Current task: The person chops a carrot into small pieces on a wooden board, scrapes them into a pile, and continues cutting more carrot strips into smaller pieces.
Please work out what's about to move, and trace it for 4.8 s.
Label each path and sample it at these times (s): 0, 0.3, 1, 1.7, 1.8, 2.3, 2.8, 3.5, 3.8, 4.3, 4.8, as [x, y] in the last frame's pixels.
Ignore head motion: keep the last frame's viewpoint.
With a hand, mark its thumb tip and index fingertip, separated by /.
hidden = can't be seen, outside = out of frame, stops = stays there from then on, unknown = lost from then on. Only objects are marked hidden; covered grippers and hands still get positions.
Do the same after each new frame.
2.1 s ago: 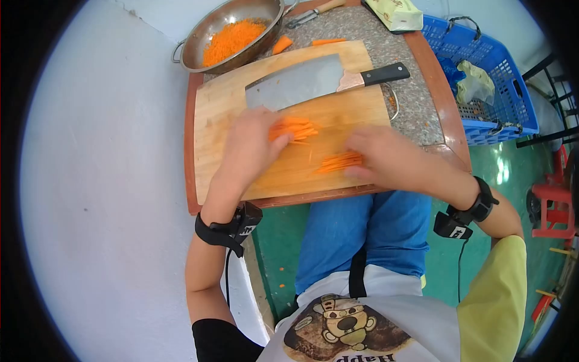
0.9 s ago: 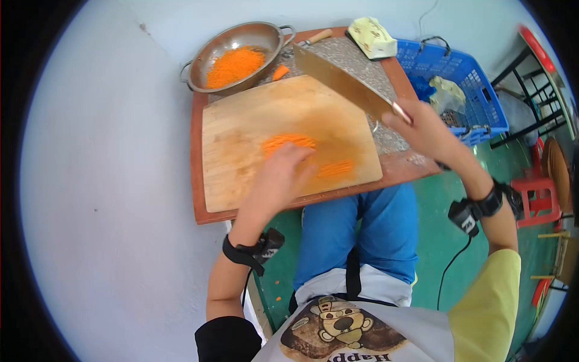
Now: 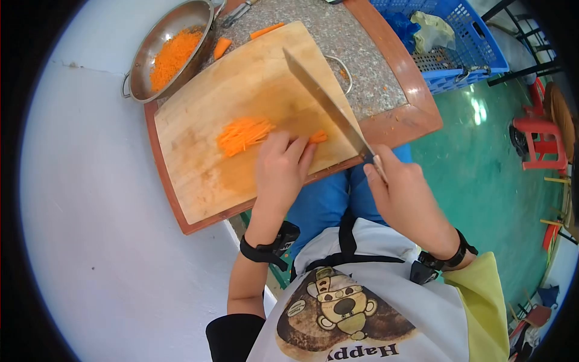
steel cleaver with black handle: [340, 119] [333, 126] [331, 134] [329, 130] [329, 132] [321, 137] [324, 136] [321, 138] [320, 129] stops
right hand: [367, 169]/[373, 163] [368, 176]/[372, 168] [366, 180]/[374, 174] [364, 178]/[373, 175] [363, 178]/[374, 175] [356, 177]/[363, 173] [361, 184]/[370, 183] [355, 182]/[364, 180] [352, 171]/[361, 170] [354, 173]/[365, 174] [348, 173]/[360, 174]

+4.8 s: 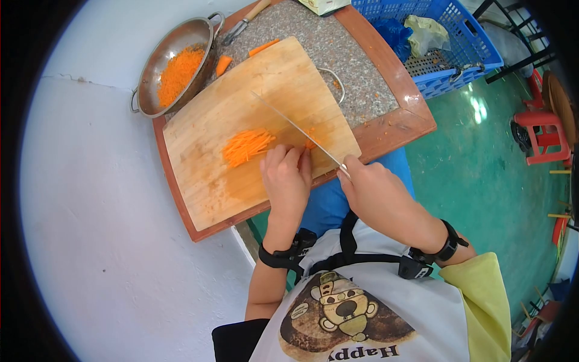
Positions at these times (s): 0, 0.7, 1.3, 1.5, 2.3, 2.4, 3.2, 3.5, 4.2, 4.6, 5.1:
right hand: [342, 177]/[353, 177] [343, 179]/[357, 179] [345, 178]/[357, 179] [345, 180]/[358, 181] [338, 174]/[353, 176] [345, 179]/[360, 180] [341, 181]/[355, 183] [335, 170]/[350, 172] [346, 186]/[362, 188] [347, 183]/[359, 184] [353, 194]/[358, 186]

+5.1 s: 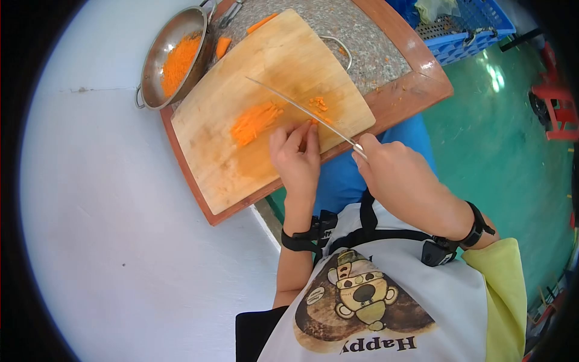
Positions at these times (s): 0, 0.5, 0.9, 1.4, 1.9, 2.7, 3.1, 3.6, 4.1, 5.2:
steel cleaver with black handle: [317, 119] [316, 117] [318, 116] [317, 118] [316, 106] [328, 107] [336, 129] [335, 131] [335, 131] [341, 132]
right hand: [368, 165]/[373, 156] [364, 165]/[366, 158] [358, 160]/[370, 159] [358, 163]/[368, 159] [351, 139]/[363, 140] [376, 145]/[375, 133] [382, 155]/[380, 146] [381, 158]/[383, 151] [383, 161]/[386, 151] [389, 162]/[399, 163]

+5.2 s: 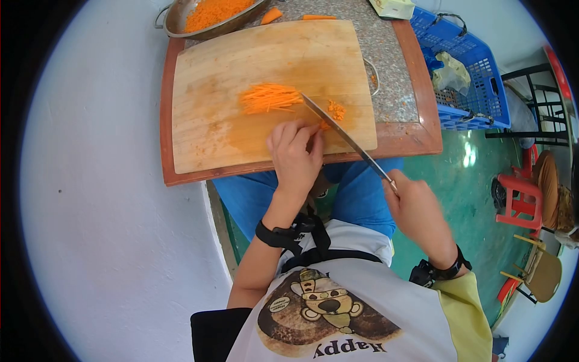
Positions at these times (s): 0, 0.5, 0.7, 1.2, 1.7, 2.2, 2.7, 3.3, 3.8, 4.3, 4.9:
steel cleaver with black handle: [353, 144] [358, 142] [357, 146] [359, 142] [357, 146] [358, 144] [356, 146] [357, 143] [353, 143] [349, 142] [378, 94]

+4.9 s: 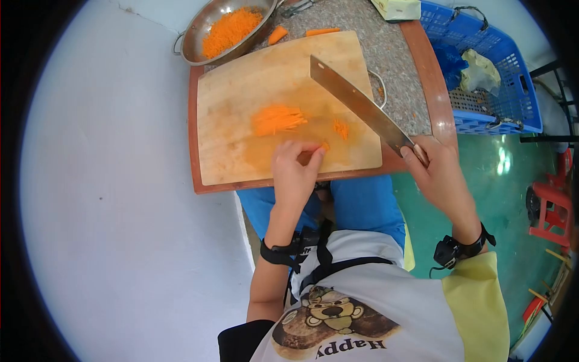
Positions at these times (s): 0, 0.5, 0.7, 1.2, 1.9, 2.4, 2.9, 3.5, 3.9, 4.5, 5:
steel cleaver with black handle: [371, 113] [341, 78] [337, 77] [349, 102] [343, 152] [342, 154] [338, 155] [337, 149] [335, 153] [329, 143] [328, 149]
large pile of carrot strips: [278, 119] [279, 118] [263, 121] [249, 134] stops
left hand: [316, 149]/[312, 148] [281, 130]/[282, 106] [268, 129]/[265, 114] [286, 145]/[273, 131] [316, 156]/[311, 153] [317, 155]/[313, 149] [317, 152]/[313, 152] stops
right hand: [407, 147]/[417, 156] [377, 92]/[383, 72] [374, 92]/[375, 70] [392, 138]/[386, 126] [380, 189]/[375, 177] [381, 192]/[374, 175] [374, 193]/[374, 181] [371, 194]/[377, 190] [369, 194]/[376, 192] [363, 182]/[370, 179] [363, 188]/[369, 182]

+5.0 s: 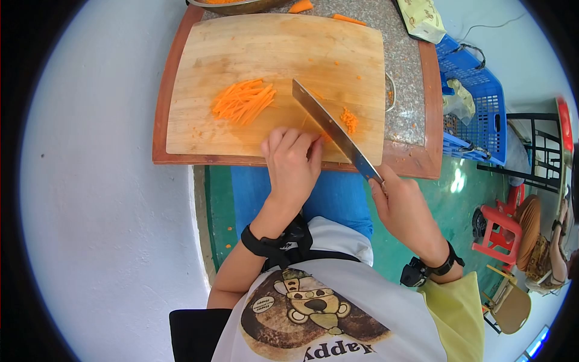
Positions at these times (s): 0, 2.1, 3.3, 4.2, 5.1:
steel cleaver with black handle: [341, 138] [337, 137] [333, 143] [334, 142] [329, 140]
right hand: [372, 185]/[377, 179] [368, 184]/[376, 184] [365, 186]/[372, 187] [364, 187]/[371, 186] [359, 187]/[366, 185]

